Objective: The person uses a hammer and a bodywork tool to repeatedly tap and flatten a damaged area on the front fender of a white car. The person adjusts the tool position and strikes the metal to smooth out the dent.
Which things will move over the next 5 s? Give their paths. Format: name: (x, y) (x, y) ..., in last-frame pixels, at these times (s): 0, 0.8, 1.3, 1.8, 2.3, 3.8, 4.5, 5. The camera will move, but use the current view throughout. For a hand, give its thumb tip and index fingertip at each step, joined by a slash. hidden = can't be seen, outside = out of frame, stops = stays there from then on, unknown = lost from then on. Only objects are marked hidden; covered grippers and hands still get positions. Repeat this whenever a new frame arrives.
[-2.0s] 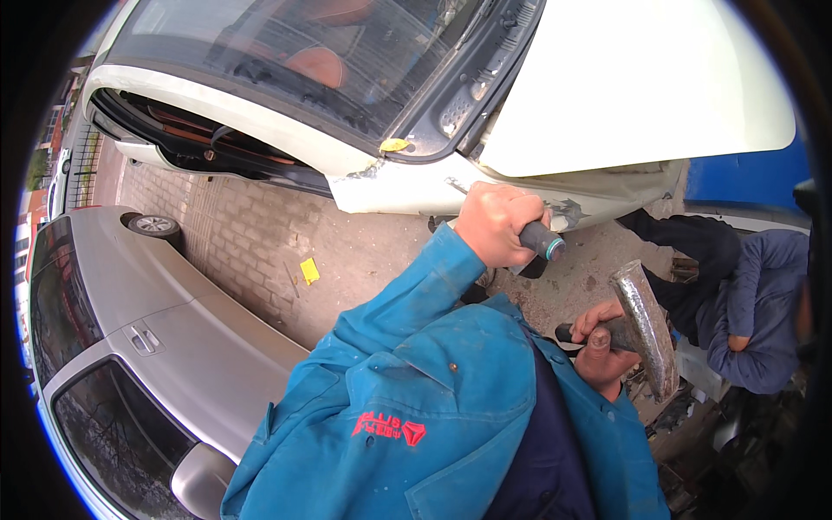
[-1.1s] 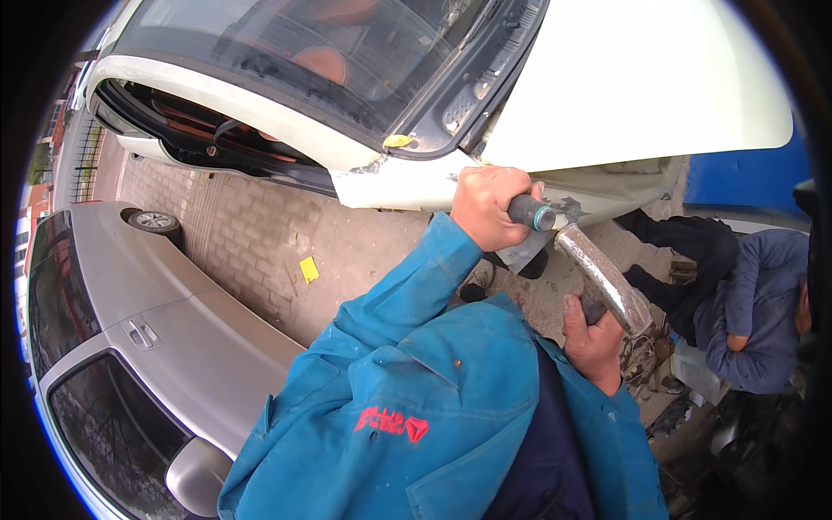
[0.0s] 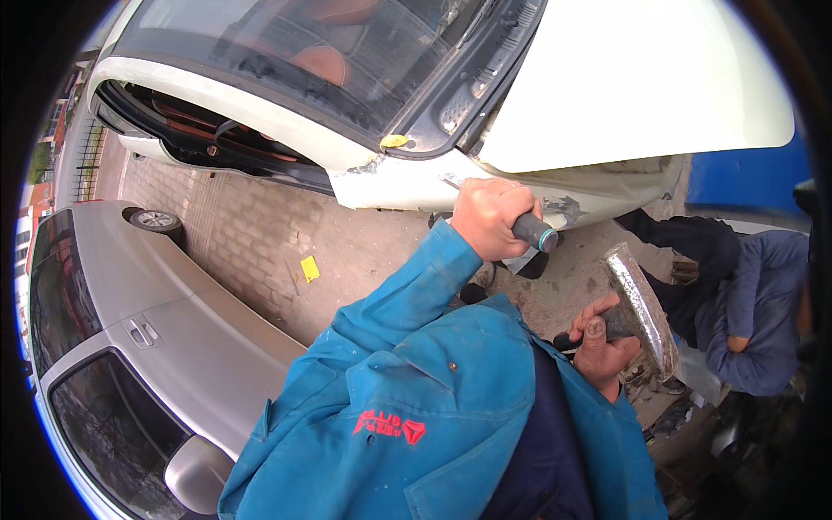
black-handled screwdriver with teal ring: (525, 226) (530, 225) (525, 228) (491, 214) (508, 276) (418, 276) (412, 292) (377, 292)
metal body hammer: (619, 324) (604, 310) (618, 321) (587, 320) (577, 338) (380, 352) (405, 377) (419, 375)
left hand: (535, 209)/(522, 213) (544, 201)/(522, 213) (535, 210)/(520, 215) (508, 203)/(495, 208) (508, 271)/(511, 263) (424, 274)/(422, 269) (419, 290)/(423, 288) (411, 294)/(389, 277)
right hand: (592, 320)/(592, 307) (574, 305)/(586, 291) (590, 315)/(587, 312) (558, 313)/(563, 302) (549, 333)/(557, 329) (370, 333)/(392, 343) (390, 350)/(399, 356) (406, 349)/(415, 350)

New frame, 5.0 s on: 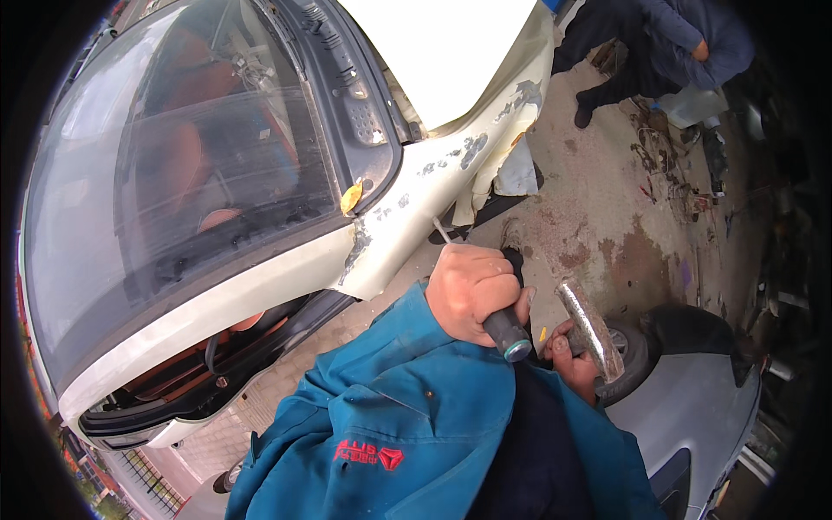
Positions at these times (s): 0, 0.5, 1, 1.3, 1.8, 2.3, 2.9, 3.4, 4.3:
black-handled screwdriver with teal ring: (499, 322) (460, 307) (302, 186) (333, 90) (360, 82) (366, 79) (401, 92) (352, 72) (377, 65)
metal body hammer: (580, 341) (575, 305) (560, 283) (534, 309) (481, 26) outside outside outside (554, 176)
left hand: (525, 289)/(495, 299) (519, 283)/(476, 265) (285, 151)/(302, 189) (346, 53)/(335, 92) (376, 43)/(361, 68) (387, 49)/(371, 71) (426, 80)/(417, 98) (385, 45)/(371, 71) (409, 40)/(391, 62)
right hand: (550, 336)/(554, 328) (552, 310)/(554, 306) (541, 284)/(539, 279) (515, 310)/(516, 312) (442, 42)/(465, 29) outside outside outside (536, 170)/(539, 177)

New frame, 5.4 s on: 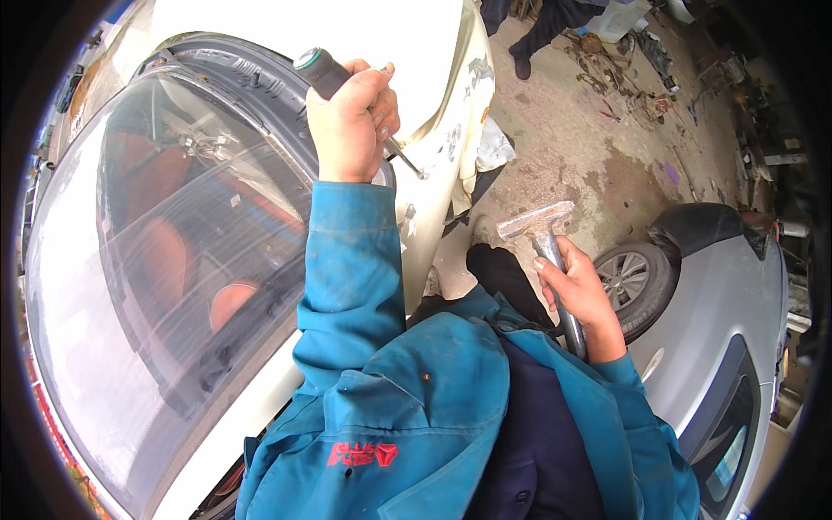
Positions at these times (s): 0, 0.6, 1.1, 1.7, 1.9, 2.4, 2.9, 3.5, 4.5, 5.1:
black-handled screwdriver with teal ring: (343, 94) (509, 257) (563, 184) (533, 157) (529, 145) (512, 106) (492, 95) (489, 95) (464, 117) (467, 100)
metal body hammer: (550, 255) (553, 252) (555, 163) (559, 179) (560, 165) (585, 90) (569, 63) (564, 64) (556, 66) (557, 33)
left hand: (391, 71)/(368, 102) (530, 218)/(502, 237) (570, 167)/(545, 174) (529, 133)/(514, 160) (522, 120)/(509, 150) (493, 85)/(497, 117) (476, 72)/(482, 100) (465, 71)/(479, 99) (439, 90)/(455, 115) (440, 76)/(461, 104)
right hand: (536, 261)/(539, 260) (538, 263)/(539, 257) (556, 212)/(552, 207) (560, 195)/(552, 180) (561, 183)/(552, 171) (579, 117)/(559, 94) (569, 91)/(542, 59) (567, 92)/(543, 75) (557, 88)/(541, 77) (555, 63)/(531, 52)

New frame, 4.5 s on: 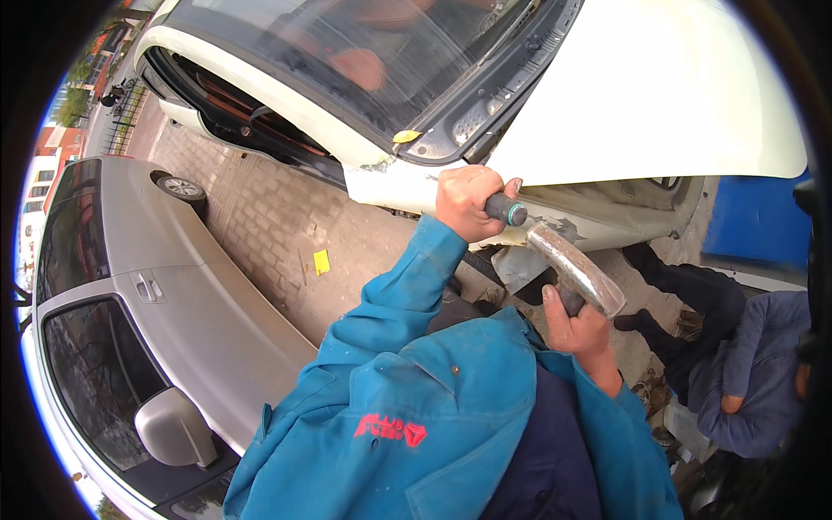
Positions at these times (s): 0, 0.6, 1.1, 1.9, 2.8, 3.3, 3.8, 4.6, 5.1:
black-handled screwdriver with teal ring: (498, 205) (510, 203) (514, 201) (506, 193) (522, 207) (524, 210) (518, 209) (508, 206) (528, 231)
metal body hammer: (572, 294) (610, 296) (642, 296) (640, 302) (671, 323) (600, 284) (630, 290) (605, 276) (623, 289)
left hand: (520, 182)/(497, 197) (528, 179)/(504, 198) (529, 176)/(507, 194) (524, 171)/(501, 190) (533, 183)/(513, 198) (536, 190)/(515, 203) unknown
right hand: (548, 295)/(557, 278) (575, 293)/(586, 271) (605, 296)/(625, 254) (605, 298)/(623, 265) (618, 295)/(643, 261) (579, 280)/(583, 278) (602, 280)/(610, 267) (578, 269)/(585, 265) (593, 281)/(596, 276)

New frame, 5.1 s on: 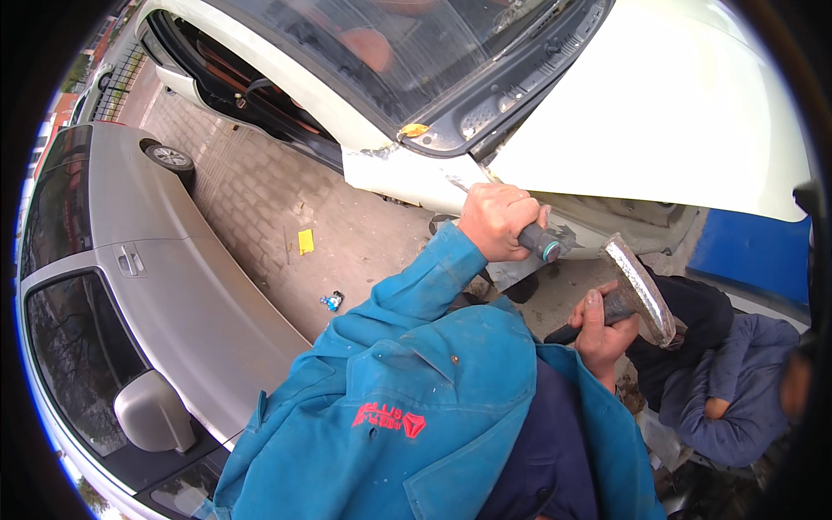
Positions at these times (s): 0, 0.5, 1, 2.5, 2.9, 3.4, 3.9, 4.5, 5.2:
black-handled screwdriver with teal ring: (530, 235) (536, 226) (537, 194) (509, 105) (505, 101) (513, 105) (473, 136) (508, 99) (501, 90)
metal body hammer: (618, 303) (609, 302) (617, 295) (609, 57) (633, 33) (610, 68) (603, 71) (622, 63) (593, 28)
left hand: (543, 214)/(522, 222) (548, 201)/(525, 211) (548, 170)/(528, 185) (527, 100)/(507, 91) (525, 96)/(505, 87) (530, 96)/(514, 88) (498, 117)/(484, 113) (526, 90)/(507, 80) (517, 83)/(495, 78)
right hand: (589, 292)/(592, 286) (582, 292)/(587, 285) (588, 284)/(589, 278) (569, 19)/(584, 41) outside/(595, 11) (573, 16)/(585, 39) (563, 34)/(579, 53) (586, 25)/(590, 46) outside/(561, 14)

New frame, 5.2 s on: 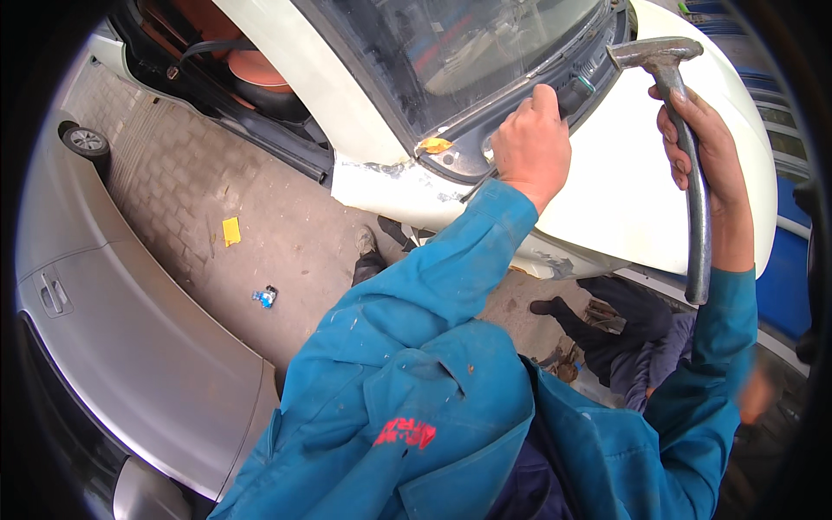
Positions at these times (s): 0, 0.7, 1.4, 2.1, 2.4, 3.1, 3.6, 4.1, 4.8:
black-handled screwdriver with teal ring: (543, 122) (525, 160) (573, 278) (553, 184) (507, 103) (509, 109) (514, 122) (498, 149) (511, 114)
metal body hammer: (685, 133) (663, 155) (621, 311) (586, 331) (587, 326) (556, 312) (645, 139) (692, 155) (673, 204)
left hand: (560, 119)/(543, 109) (532, 159)/(526, 150) (585, 270)/(567, 269) (578, 174)/(550, 185) (543, 96)/(522, 98) (543, 111)/(522, 106) (541, 122)/(520, 113) (521, 152)/(506, 137) (542, 119)/(524, 107)
right hand: (676, 85)/(651, 90) (638, 109)/(638, 126) (620, 306)/(608, 283) (578, 340)/(572, 319) (581, 331)/(570, 307) (543, 315)/(537, 294) (633, 118)/(633, 137) (649, 79)/(648, 100) (667, 155)/(658, 165)

